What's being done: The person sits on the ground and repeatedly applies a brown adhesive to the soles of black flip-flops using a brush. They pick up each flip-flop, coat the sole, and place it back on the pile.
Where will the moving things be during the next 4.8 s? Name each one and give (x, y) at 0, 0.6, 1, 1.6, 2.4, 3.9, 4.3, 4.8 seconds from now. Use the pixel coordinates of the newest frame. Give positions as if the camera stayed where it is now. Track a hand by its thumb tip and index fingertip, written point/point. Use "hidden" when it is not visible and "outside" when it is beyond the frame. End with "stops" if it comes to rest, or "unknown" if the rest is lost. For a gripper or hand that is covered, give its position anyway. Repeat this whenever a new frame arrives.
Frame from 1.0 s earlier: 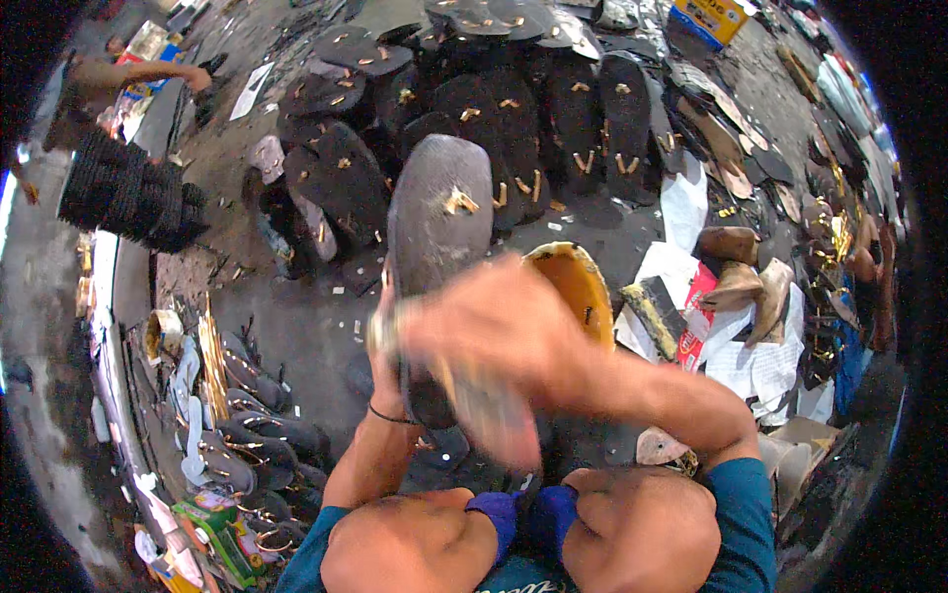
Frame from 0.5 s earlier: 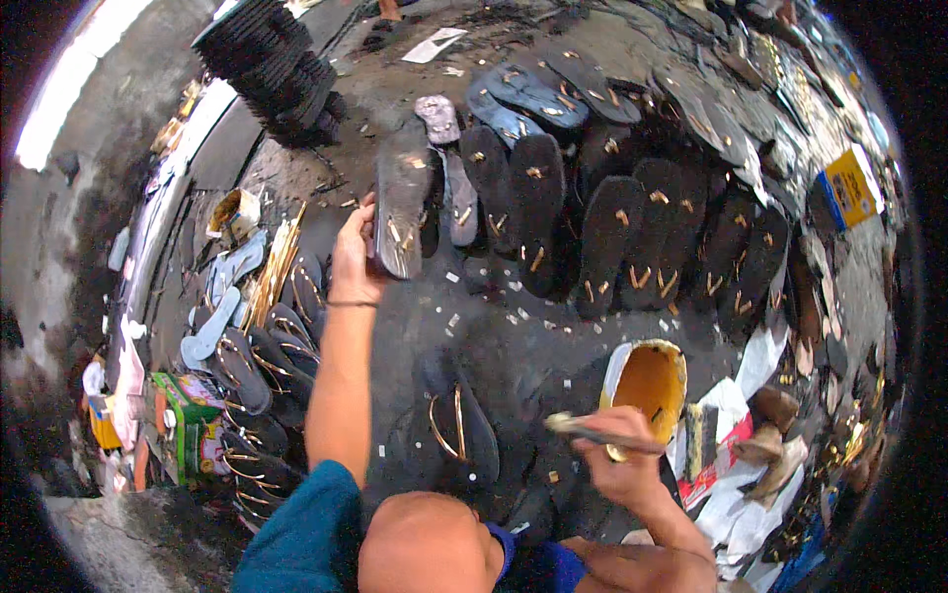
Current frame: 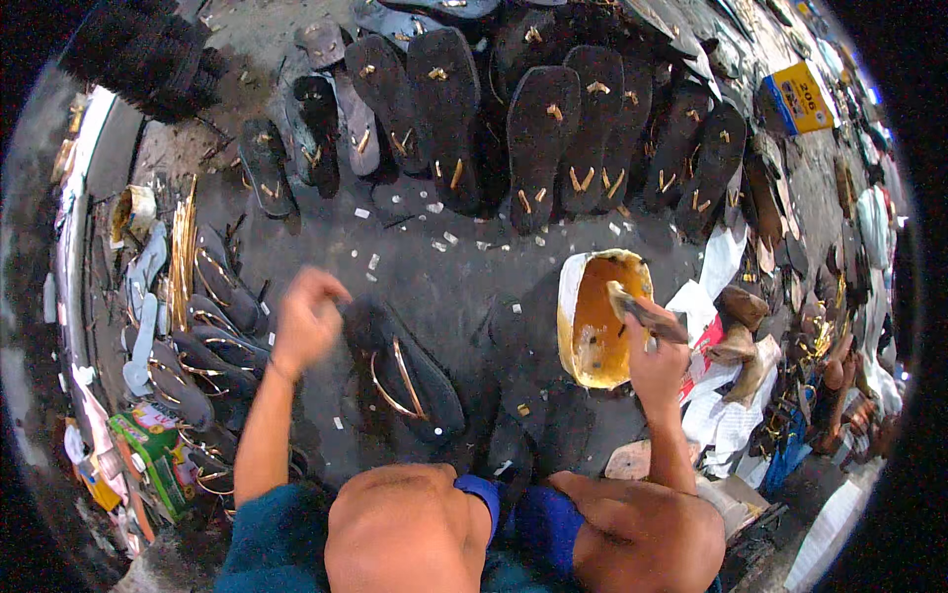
glue brush: (646, 313) (642, 362) (620, 333) (569, 319) (515, 414) (513, 431) (551, 422) (505, 417)
black flip-flop with gold straps: (404, 371) (410, 310) (433, 323) (460, 333) (394, 314) (484, 217) (505, 227) (399, 206)
left hand: (312, 306)/(322, 298) (457, 353)/(421, 309) (399, 269)/(424, 250) (405, 273)/(470, 248) (331, 275)/(365, 252) (434, 237)/(472, 233) (436, 220)/(480, 213) (352, 205)/(392, 183)
right hand: (633, 318)/(638, 303) (618, 383)/(632, 374) (577, 355)/(584, 321) (556, 332)/(549, 311) (504, 428)/(499, 410) (508, 398)/(483, 379) (532, 409)/(516, 373) (492, 424)/(476, 412)

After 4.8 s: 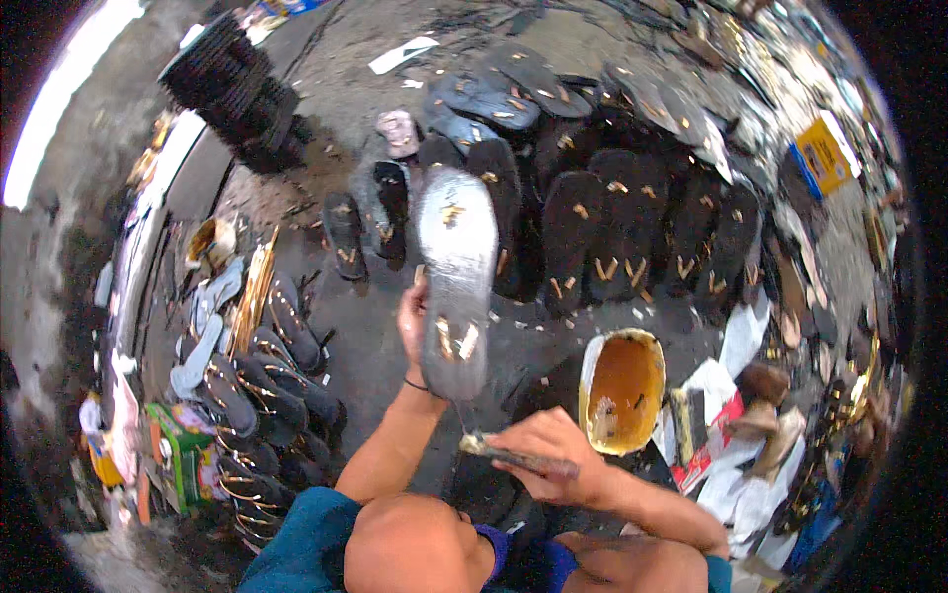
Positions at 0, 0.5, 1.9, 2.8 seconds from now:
glue brush: (518, 457) (652, 390) (581, 364) (595, 309)
black flip-flop with gold straps: (456, 282) (418, 219) (395, 225) (395, 225)
black flip-flop with gold straps: (296, 325) (296, 325) (463, 325) (520, 420)
left hand: (422, 279)/(454, 265) (418, 249)/(427, 254) (485, 342)/(470, 306) (494, 357)/(520, 343)
right hand: (508, 464)/(494, 446) (628, 396)/(633, 384) (550, 389)/(554, 366) (569, 342)/(574, 317)

